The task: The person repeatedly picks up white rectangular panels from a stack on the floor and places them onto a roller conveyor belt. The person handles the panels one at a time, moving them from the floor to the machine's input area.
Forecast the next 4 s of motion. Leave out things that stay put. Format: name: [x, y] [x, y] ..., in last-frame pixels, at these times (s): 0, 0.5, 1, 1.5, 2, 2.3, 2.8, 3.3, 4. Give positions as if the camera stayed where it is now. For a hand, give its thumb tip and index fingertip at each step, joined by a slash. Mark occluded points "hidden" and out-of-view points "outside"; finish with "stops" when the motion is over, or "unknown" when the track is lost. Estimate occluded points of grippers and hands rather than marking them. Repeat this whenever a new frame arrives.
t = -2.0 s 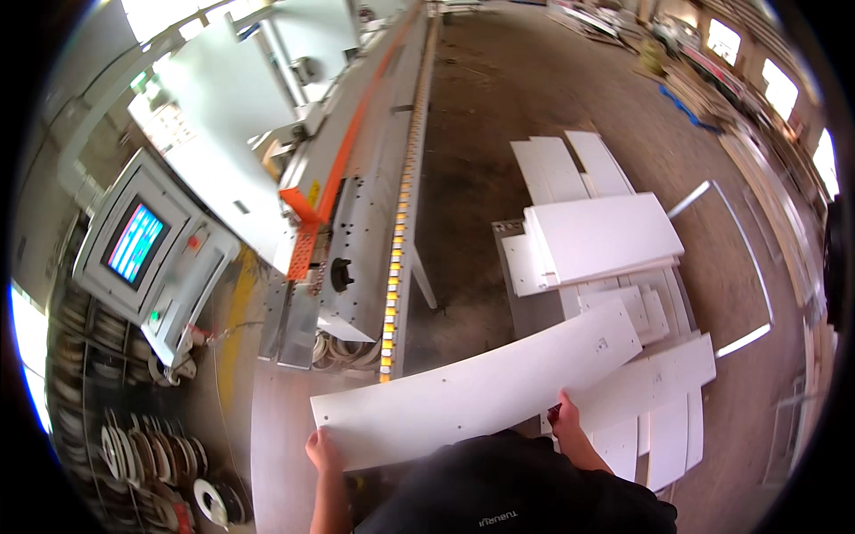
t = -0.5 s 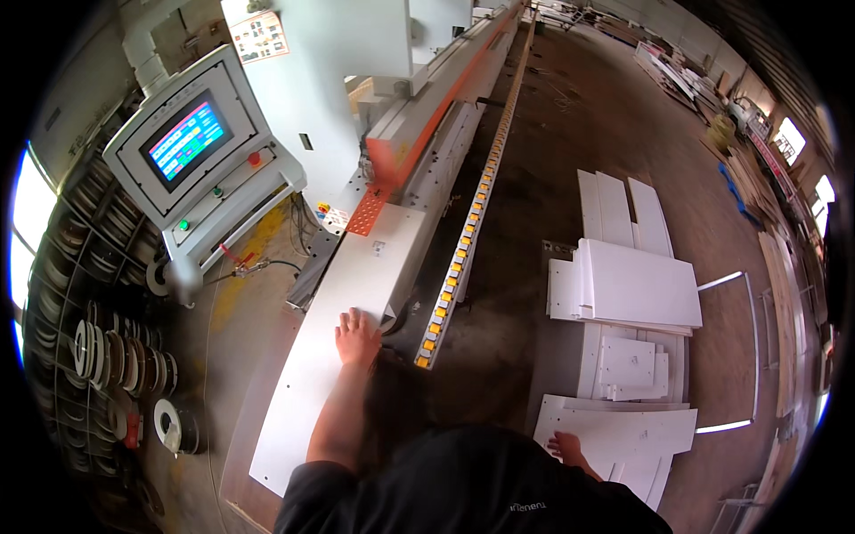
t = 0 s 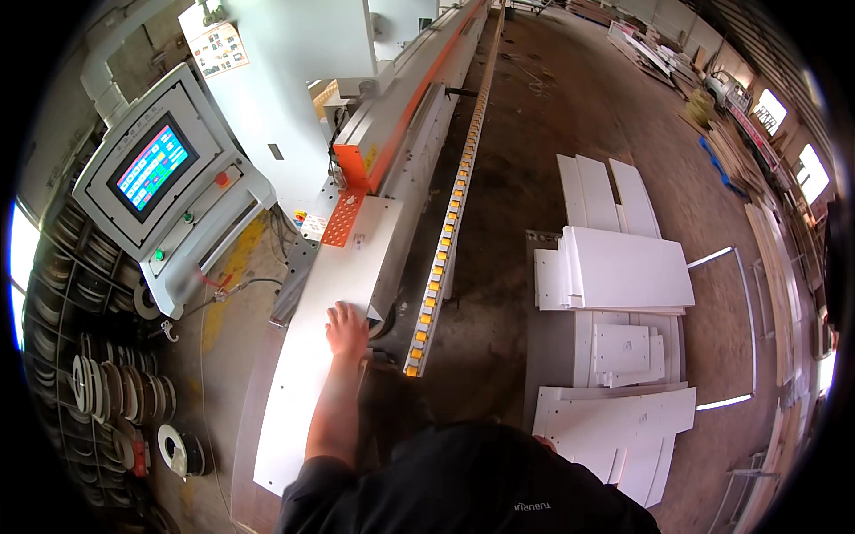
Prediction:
long white drilled panel: [325, 330] [338, 280] [349, 271] [371, 226] [409, 206] [409, 206] [409, 206] hidden hidden
long white drilled panel: [625, 421] [625, 421] [625, 421] [625, 421] [625, 421] [625, 421] [633, 418] [640, 413] [641, 410]
left hand: [366, 324]/[348, 305] [374, 299]/[359, 280] [345, 403]/[332, 386] [354, 358]/[344, 342] [402, 349]/[402, 340] [436, 448]/[434, 443] [414, 430]/[412, 424] [504, 432]/[498, 424] [544, 436]/[543, 432]
right hand: [531, 440]/[530, 441] [526, 434]/[527, 434] [517, 420]/[520, 420] [510, 428]/[510, 432] [528, 450]/[523, 454] [535, 448]/[534, 454] [550, 454]/[543, 455] [542, 452]/[533, 452] [617, 431]/[607, 430]

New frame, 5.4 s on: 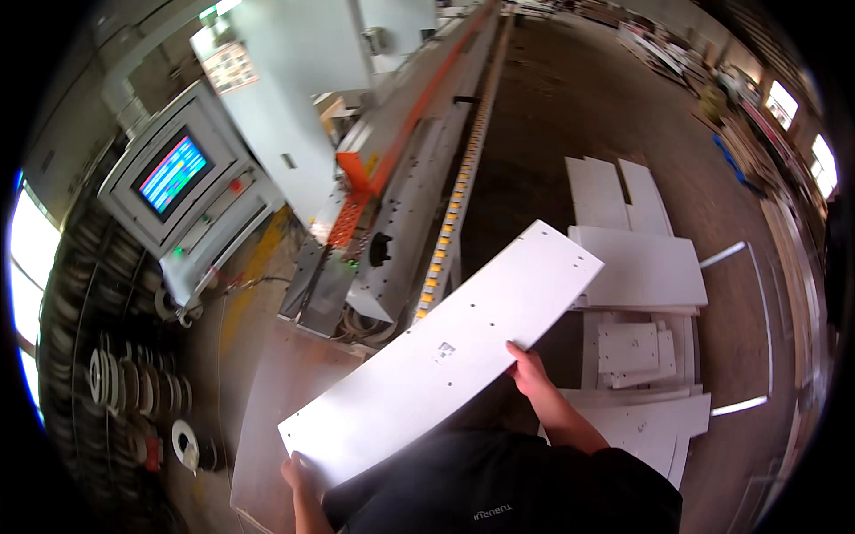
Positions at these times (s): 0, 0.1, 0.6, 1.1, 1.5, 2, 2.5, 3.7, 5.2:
long white drilled panel: [444, 358] [409, 356] [323, 346] [322, 333] [337, 303] [346, 266] [377, 247] [511, 156] hidden
long white drilled panel: [641, 419] [641, 419] [641, 419] [641, 419] [641, 419] [641, 419] [641, 419] [614, 422] [500, 388]
left hand: [297, 453]/[303, 461] [292, 469]/[300, 478] [293, 500]/[294, 504] [310, 505]/[307, 505] [324, 480]/[318, 477] [350, 443]/[338, 435] [354, 400]/[345, 389] [460, 427]/[461, 423] [339, 403]/[346, 414]
right hand: [509, 344]/[506, 342] [471, 331]/[470, 333] [386, 327]/[389, 326] [366, 325]/[374, 318] [384, 282]/[386, 280] [488, 332]/[481, 332] [527, 450]/[532, 452] [563, 452]/[554, 446] [571, 401]/[564, 404]

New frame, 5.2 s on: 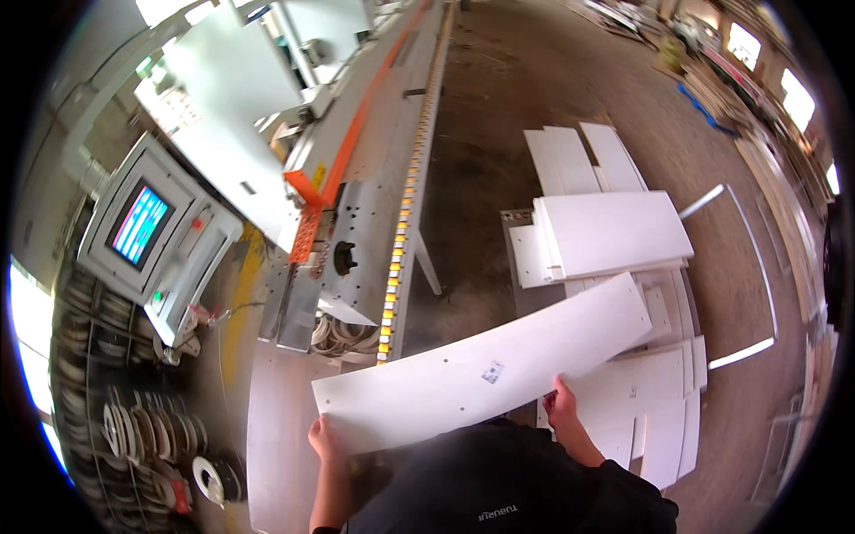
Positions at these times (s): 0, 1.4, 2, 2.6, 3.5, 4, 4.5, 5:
long white drilled panel: [489, 374] [291, 360] [294, 348] [301, 333] [306, 281] [316, 251] [358, 219] [358, 219]
left hand: [325, 415]/[334, 424] [342, 345]/[327, 330] [340, 335]/[325, 321] [344, 318]/[330, 304] [331, 397]/[317, 383] [333, 367]/[321, 353] [358, 341]/[358, 330] [406, 445]/[405, 439]
right hand: [557, 378]/[551, 382] [536, 393]/[534, 398] [520, 408]/[521, 409] [511, 404]/[514, 405] [517, 410]/[521, 410] [499, 409]/[499, 411] [528, 428]/[523, 434] [557, 425]/[546, 434]

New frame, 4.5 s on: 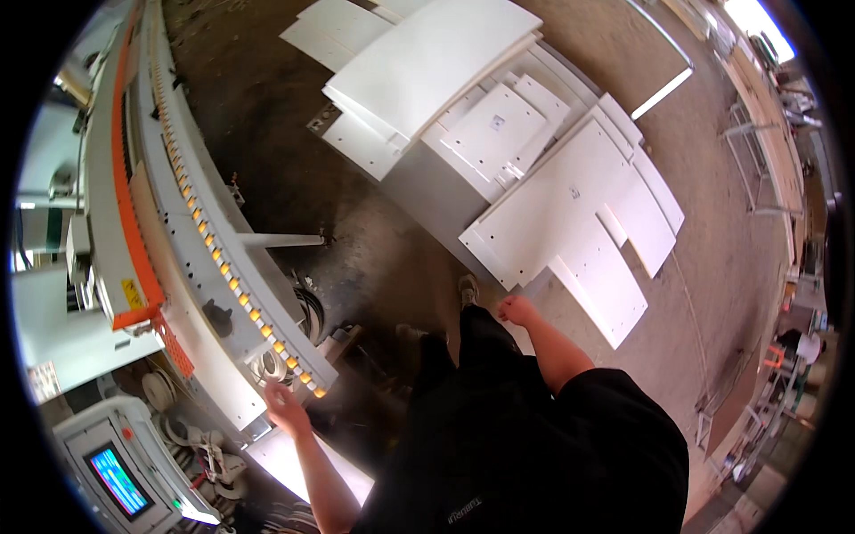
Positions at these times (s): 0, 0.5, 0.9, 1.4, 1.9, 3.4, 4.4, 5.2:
wide white drilled panel: [554, 207] [555, 201] [567, 194] [566, 238] [442, 299] [248, 425] [241, 412] [213, 363]
left hand: [286, 389]/[278, 380] [412, 417]/[407, 410] [420, 360]/[415, 354] [500, 304]/[498, 290] [351, 407]/[342, 382] [298, 393]/[269, 394] [294, 390]/[263, 386] [250, 338]/[229, 332]
right hand: [500, 302]/[500, 310] [525, 272]/[522, 283] [533, 280]/[521, 283] [539, 295]/[525, 294] [532, 248]/[514, 242] [490, 276]/[490, 281] [472, 313]/[475, 309] [496, 317]/[496, 312]

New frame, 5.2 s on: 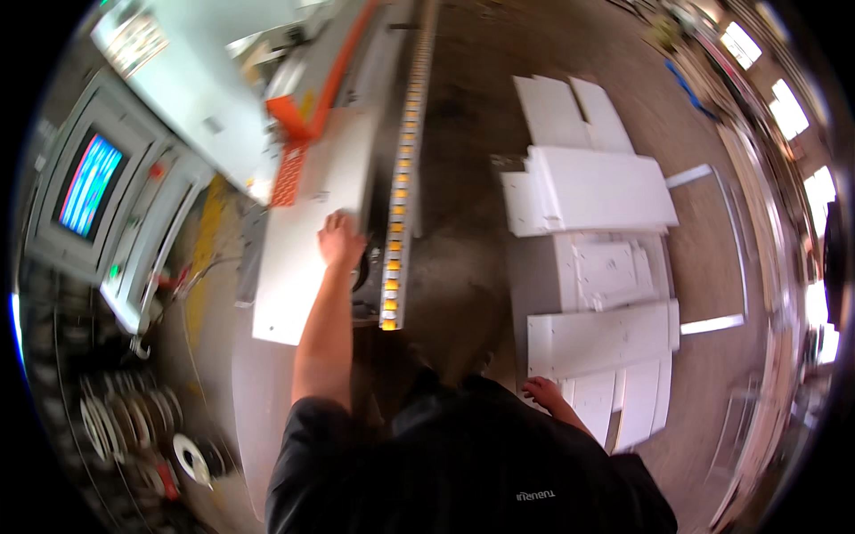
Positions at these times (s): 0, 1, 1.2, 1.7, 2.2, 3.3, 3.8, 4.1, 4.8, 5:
wide white drilled panel: [314, 220] [365, 154] hidden hidden hidden hidden hidden hidden hidden hidden
white grooved panel: [604, 339] [606, 340] [607, 339] [607, 340] [592, 351] [507, 327] [368, 315] [332, 319] [305, 300] [303, 298]
left hand: [361, 237]/[348, 217] [408, 411]/[405, 405] [413, 411]/[409, 404] [430, 400]/[428, 394] [526, 369]/[521, 367] [377, 384]/[390, 388] [357, 445]/[363, 445] [359, 453]/[374, 450] [362, 440]/[330, 441] [360, 438]/[330, 435]
right hand: [525, 384]/[524, 382] [552, 378]/[544, 384] [556, 381]/[544, 386] [552, 388]/[541, 390] [525, 398]/[512, 396] [553, 352]/[546, 355] [436, 299]/[435, 302] [394, 316]/[389, 306] [364, 294]/[362, 283] [363, 297]/[359, 287]

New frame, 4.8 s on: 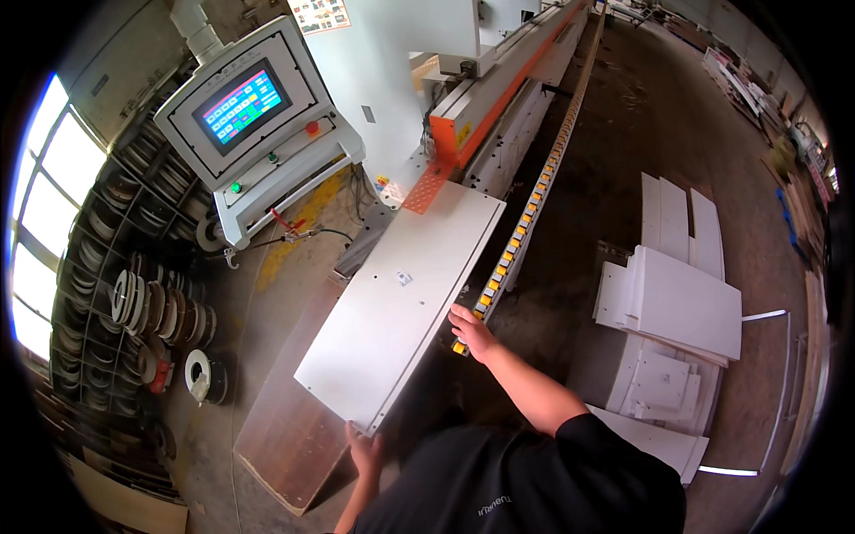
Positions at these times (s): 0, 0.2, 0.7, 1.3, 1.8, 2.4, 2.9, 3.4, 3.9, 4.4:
white grooved panel: [398, 296] [398, 294] [422, 259] [473, 208] [473, 208] [473, 208] [473, 208] hidden hidden hidden
white grooved panel: [651, 438] [651, 438] [651, 438] [651, 438] [651, 438] [600, 447] [594, 440] [564, 418] [543, 356] [443, 333]
left hand: [378, 437]/[349, 424] [378, 435]/[352, 419] [405, 392]/[379, 378] [450, 391]/[452, 381] [453, 419]/[451, 415] [448, 434]/[444, 427] [559, 446]/[557, 444] [575, 418]/[575, 412] [446, 386]/[443, 364] [391, 462]/[358, 433]
right hand: [452, 313]/[452, 305] [450, 316]/[448, 307] [490, 270]/[477, 267] [548, 464]/[552, 464] [558, 460]/[549, 461] [574, 470]/[563, 464] [558, 473]/[548, 467] [596, 485]/[591, 473] [614, 408]/[606, 396] [505, 340]/[498, 344]

